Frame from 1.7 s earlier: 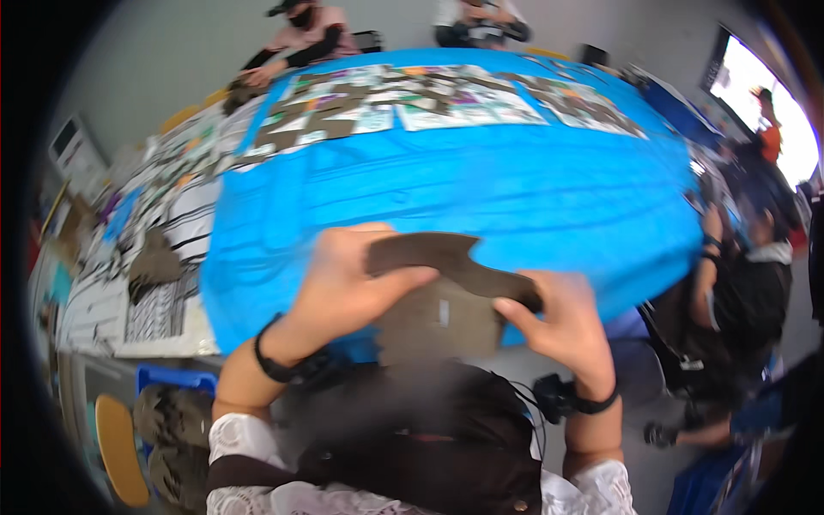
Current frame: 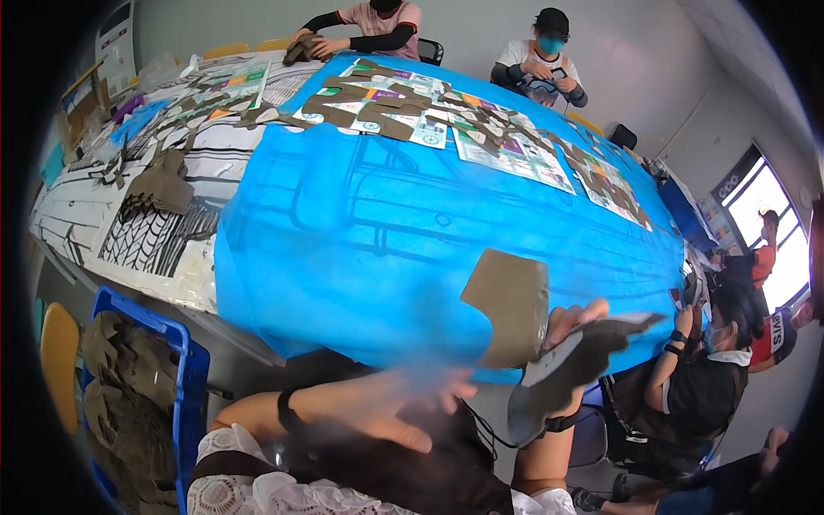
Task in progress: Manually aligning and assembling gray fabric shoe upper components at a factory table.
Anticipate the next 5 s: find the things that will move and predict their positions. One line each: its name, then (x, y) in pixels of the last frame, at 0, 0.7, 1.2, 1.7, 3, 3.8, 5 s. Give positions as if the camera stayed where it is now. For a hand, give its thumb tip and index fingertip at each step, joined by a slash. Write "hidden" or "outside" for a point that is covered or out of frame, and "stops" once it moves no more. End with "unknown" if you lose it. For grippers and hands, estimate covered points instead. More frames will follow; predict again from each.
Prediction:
gray fabric shoe upper: (530, 341) (481, 346) (441, 302) (429, 292) (459, 303) (463, 313) (467, 319)
left hand: (431, 435)/(467, 377) (456, 347)/(464, 338) (427, 305)/(407, 309) (422, 304)/(414, 295) (433, 305)/(424, 323) (432, 318)/(426, 314) (468, 367)/(448, 335)
right hand: (592, 336)/(578, 321) (518, 386)/(514, 356) (529, 407)/(523, 350) (461, 382)/(457, 347) (464, 354)/(484, 345) (466, 363)/(485, 343) (459, 367)/(487, 353)

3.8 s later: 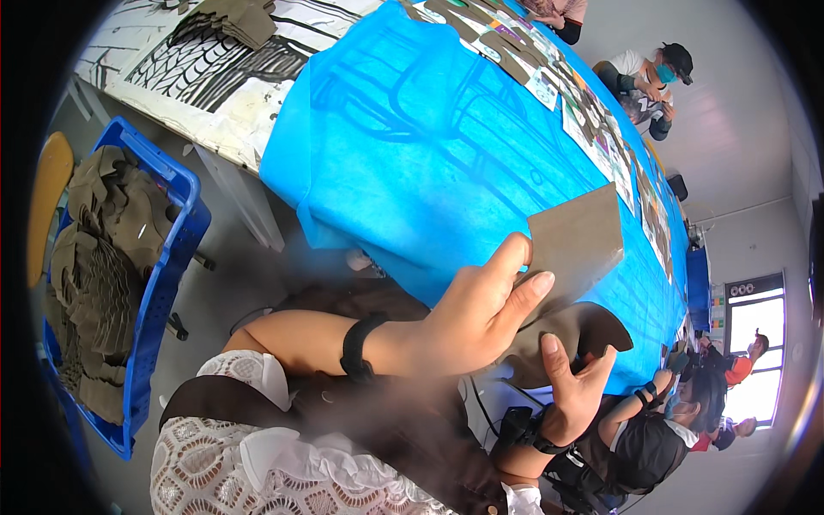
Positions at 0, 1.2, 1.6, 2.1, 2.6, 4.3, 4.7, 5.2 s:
gray fabric shoe upper: (566, 286) (556, 291) (553, 287) (549, 282) (565, 174) (491, 137) (495, 131) (497, 141)
left hand: (544, 280)/(529, 270) (543, 340)/(527, 298) (545, 347)/(537, 301) (533, 327)/(530, 301) (572, 208)/(575, 180) unknown
right hand: (545, 336)/(561, 321) (533, 336)/(553, 330) (530, 340)/(556, 339) (535, 335)/(554, 332) (590, 225)/(598, 214) (494, 143)/(505, 144) (507, 146)/(515, 151) (506, 152)/(519, 157)

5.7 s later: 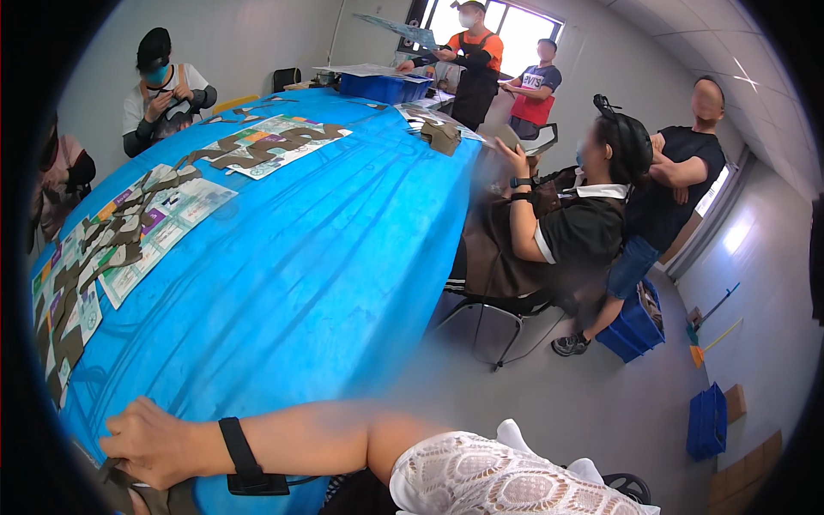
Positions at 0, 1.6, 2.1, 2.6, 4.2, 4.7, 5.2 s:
gray fabric shoe upper: (139, 493) (144, 504) (140, 491) (152, 509) (156, 498) (142, 477) (148, 498)
right hand: (130, 470)/(130, 455) (134, 477)/(134, 463) (145, 471)/(139, 465) (140, 475)/(134, 461) (129, 468)/(134, 453) (139, 450)/(127, 444) (127, 456)/(131, 443)

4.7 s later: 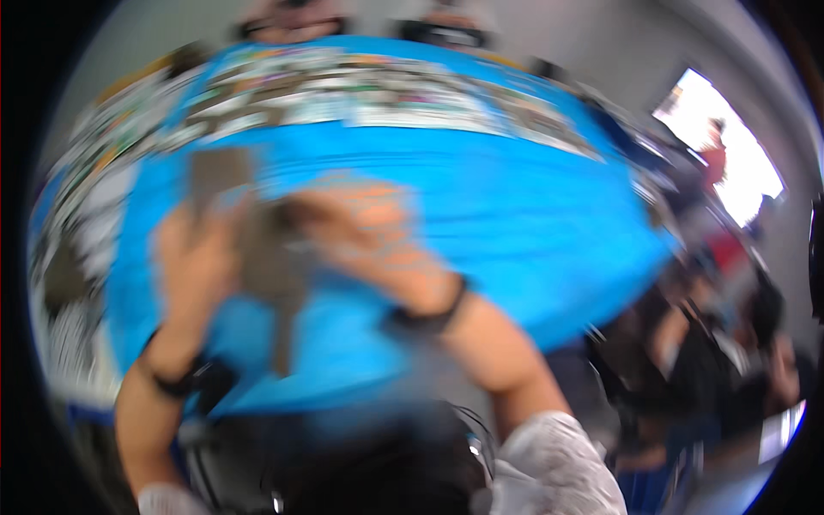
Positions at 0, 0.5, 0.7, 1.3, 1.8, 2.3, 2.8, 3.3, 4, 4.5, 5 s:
gray fabric shoe upper: (264, 245) (266, 261) (272, 261) (268, 264) (271, 271) (279, 269) (274, 258) (275, 272) (280, 275) (283, 276) (287, 277)
left hand: (227, 203)/(235, 212) (225, 218)/(221, 198) (238, 219)/(232, 192) (234, 220)/(232, 191) (239, 221)/(239, 195) (245, 224)/(244, 198) (240, 221)/(241, 200) (250, 224)/(246, 198) (255, 228)/(254, 204) (255, 229)/(259, 214) (261, 235)/(266, 226)
right hand: (299, 223)/(296, 209) (297, 213)/(312, 210) (300, 209)/(319, 207) (307, 211)/(312, 204) (302, 212)/(308, 208) (299, 211)/(322, 212) (304, 197)/(311, 187) (294, 211)/(299, 206) (300, 200)/(318, 212) (300, 198)/(319, 214) (298, 202)/(308, 210)

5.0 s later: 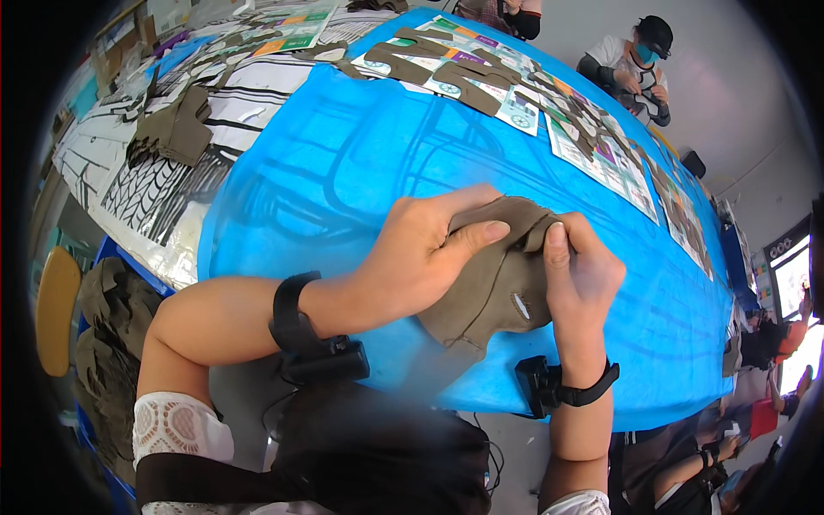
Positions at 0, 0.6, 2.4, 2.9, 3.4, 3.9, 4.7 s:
gray fabric shoe upper: (496, 279) (500, 286) (509, 278) (512, 274) (505, 279) (494, 296) (489, 255)
left hand: (496, 230)/(494, 221) (514, 240)/(512, 218) (526, 255)/(515, 255) (518, 313)/(505, 273) (519, 240)/(521, 207) (523, 243)/(505, 252) (533, 219)/(525, 192)
right hand: (549, 224)/(546, 234) (535, 252)/(534, 245) (542, 253)/(538, 236) (545, 260)/(530, 252) (556, 255)/(537, 283) (548, 247)/(547, 249) (548, 273)/(561, 258)

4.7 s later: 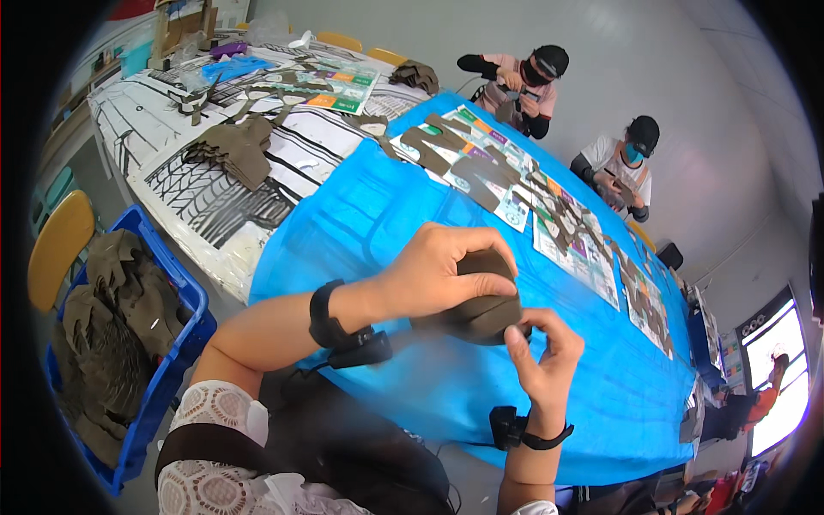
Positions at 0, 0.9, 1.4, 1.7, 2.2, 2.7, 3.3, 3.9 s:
gray fabric shoe upper: (483, 306) (526, 268) (500, 289) (513, 306) (494, 335) (501, 326) (489, 333) (495, 330)
left hand: (511, 287)/(509, 272) (497, 317)/(492, 280) (479, 311)/(487, 291) (488, 326)/(496, 292) (469, 315)/(479, 305) (479, 316)/(493, 295) (477, 284)/(462, 296) (481, 291)/(485, 289)
right hand: (517, 323)/(526, 316) (545, 298)/(523, 290) (516, 299)/(496, 295) (505, 313)/(488, 299) (485, 331)/(481, 314) (493, 318)/(489, 301) (484, 330)/(480, 317) (487, 330)/(480, 316)

